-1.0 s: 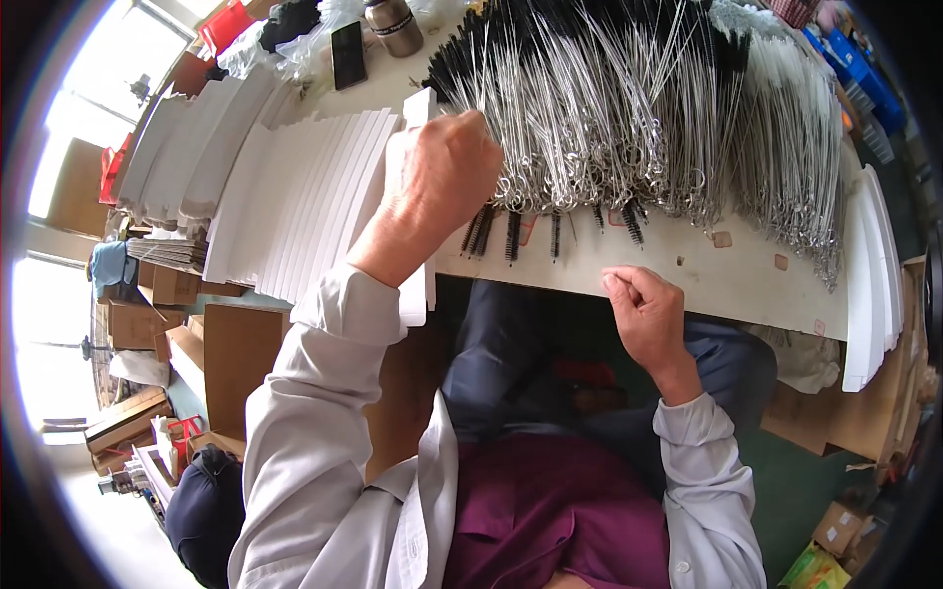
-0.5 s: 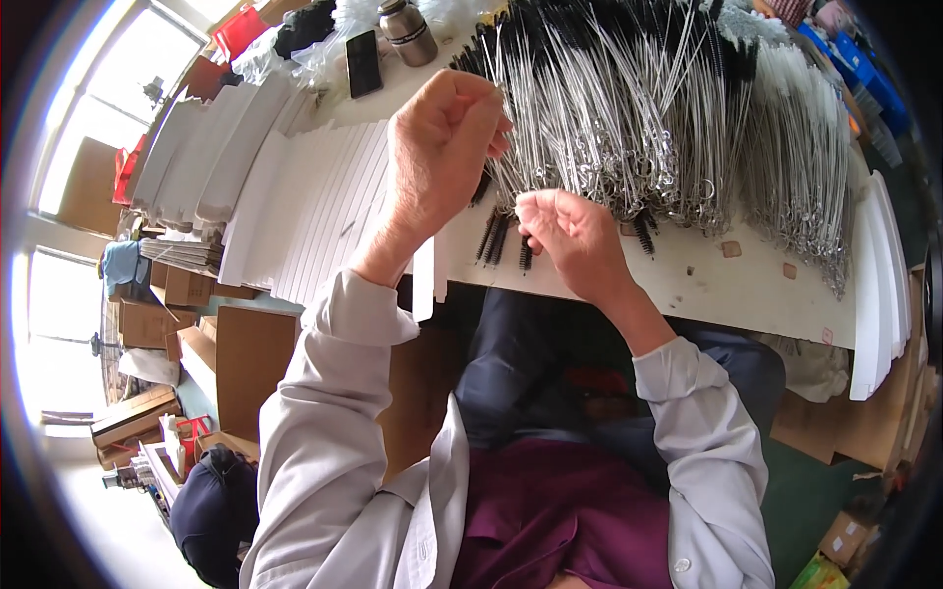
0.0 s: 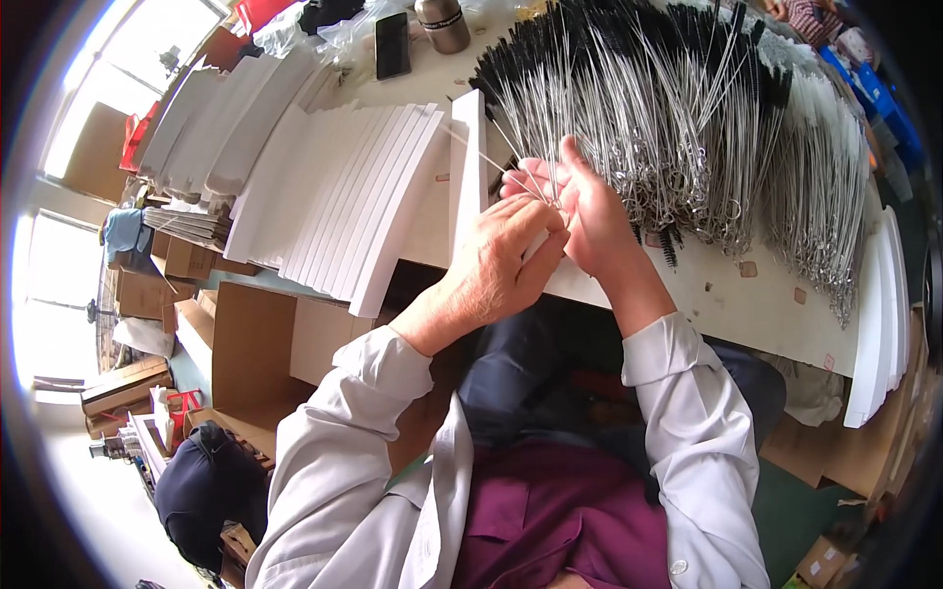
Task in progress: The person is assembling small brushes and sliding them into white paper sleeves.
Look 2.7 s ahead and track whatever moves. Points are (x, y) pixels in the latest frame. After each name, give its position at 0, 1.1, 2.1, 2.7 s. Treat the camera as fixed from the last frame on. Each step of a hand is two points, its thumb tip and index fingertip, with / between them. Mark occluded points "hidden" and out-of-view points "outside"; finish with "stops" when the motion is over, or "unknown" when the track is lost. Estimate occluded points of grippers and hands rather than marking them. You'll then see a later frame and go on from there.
small bunch of black-bristled wire brushes: (526, 168) (752, 240) (825, 306) (819, 292)
left hand: (555, 236)/(555, 228) (581, 340)/(579, 297) (733, 338)/(728, 340) (766, 265)/(776, 246)
right hand: (575, 138)/(520, 166) (749, 251)/(726, 240) (821, 308)/(804, 296) (808, 297)/(792, 292)

